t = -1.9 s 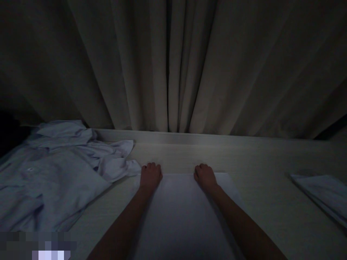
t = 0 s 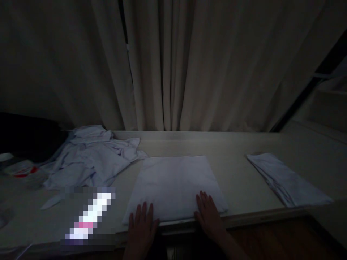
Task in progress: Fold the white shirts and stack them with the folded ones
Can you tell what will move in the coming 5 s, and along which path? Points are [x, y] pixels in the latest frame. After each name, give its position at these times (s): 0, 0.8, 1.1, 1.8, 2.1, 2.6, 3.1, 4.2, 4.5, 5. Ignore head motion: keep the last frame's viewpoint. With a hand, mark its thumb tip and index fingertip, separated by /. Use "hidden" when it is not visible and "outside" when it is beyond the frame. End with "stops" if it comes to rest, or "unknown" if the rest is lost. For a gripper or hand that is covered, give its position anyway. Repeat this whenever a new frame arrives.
partly folded white shirt: [176, 186] [177, 186] [176, 187] [178, 192] [178, 195] [178, 197] stops
left hand: [155, 221]/[152, 206] [125, 224]/[123, 226] [126, 224]/[125, 227] [121, 228]/[121, 231] [123, 230]/[123, 232] [126, 222]/[124, 223] [134, 198]/[134, 206] [149, 204]/[145, 194] [150, 204]/[144, 192] [154, 197]/[148, 185]
right hand: [196, 212]/[197, 195] [227, 209]/[227, 210] [228, 209]/[227, 212] [229, 209]/[229, 215] [231, 209]/[231, 214] [227, 200]/[229, 204] [217, 185]/[218, 193] [210, 189]/[212, 181] [207, 190]/[210, 180] [200, 184]/[203, 175]

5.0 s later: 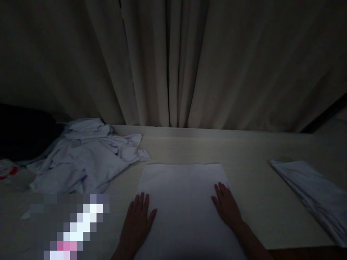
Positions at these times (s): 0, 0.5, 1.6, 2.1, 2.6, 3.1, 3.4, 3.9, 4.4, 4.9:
left hand: [154, 212]/[148, 196] [158, 194]/[151, 181] [163, 175]/[156, 165] [181, 175]/[176, 165] [184, 179]/[180, 169] [171, 188]/[167, 176] [177, 207]/[175, 192] [178, 225]/[177, 209] [177, 232]/[178, 215] [176, 225]/[175, 209]
right hand: [212, 198]/[215, 185] [212, 188]/[215, 178] [206, 171]/[210, 164] [189, 172]/[192, 164] [185, 176]/[188, 167] [192, 187]/[196, 175] [189, 208]/[189, 191] [185, 225]/[185, 208] [182, 235]/[181, 217] [181, 227]/[180, 210]

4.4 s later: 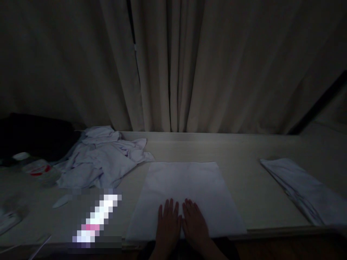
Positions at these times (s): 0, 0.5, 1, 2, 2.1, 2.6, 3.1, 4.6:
left hand: [179, 215]/[179, 202] [178, 210]/[177, 198] [171, 209]/[166, 196] [149, 216]/[144, 203] [149, 216]/[144, 203] [141, 200]/[139, 204] unknown
right hand: [183, 217]/[182, 204] [182, 211]/[182, 199] [193, 208]/[193, 194] [217, 210]/[219, 197] [217, 210]/[219, 197] [231, 200]/[231, 202] [233, 201]/[232, 202] [211, 184]/[214, 175]

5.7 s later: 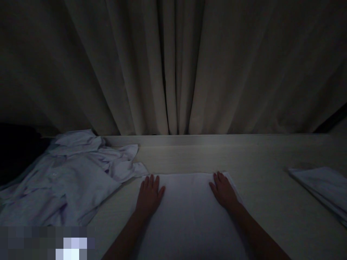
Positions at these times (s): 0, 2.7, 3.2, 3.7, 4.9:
partly folded white shirt: [187, 219] [194, 245] outside [192, 235] [189, 226]
left hand: [162, 188]/[157, 178] outside outside/[89, 248] [148, 196]/[151, 195] [143, 211]/[137, 197]
right hand: [211, 184]/[215, 175] outside outside [234, 190]/[228, 190] [237, 200]/[237, 187]

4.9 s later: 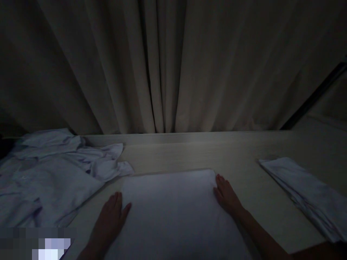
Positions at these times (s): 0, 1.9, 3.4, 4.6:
partly folded white shirt: [173, 217] [173, 221] [143, 230] [145, 227]
left hand: [128, 208]/[122, 196] [187, 244]/[178, 225] unknown
right hand: [216, 190]/[217, 179] [218, 185]/[221, 189] [154, 183]/[156, 183] [140, 182]/[139, 178]

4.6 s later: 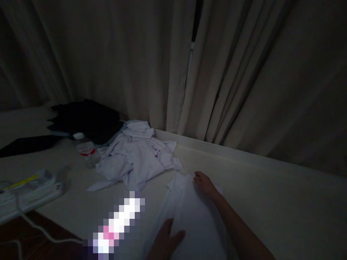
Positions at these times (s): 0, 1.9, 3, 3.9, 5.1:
partly folded white shirt: [190, 220] [205, 223] [221, 236] [216, 235] [218, 244]
right hand: [194, 179]/[192, 174] [248, 210]/[246, 214] [245, 200]/[241, 200] [238, 193]/[238, 193] [278, 252]/[269, 251]

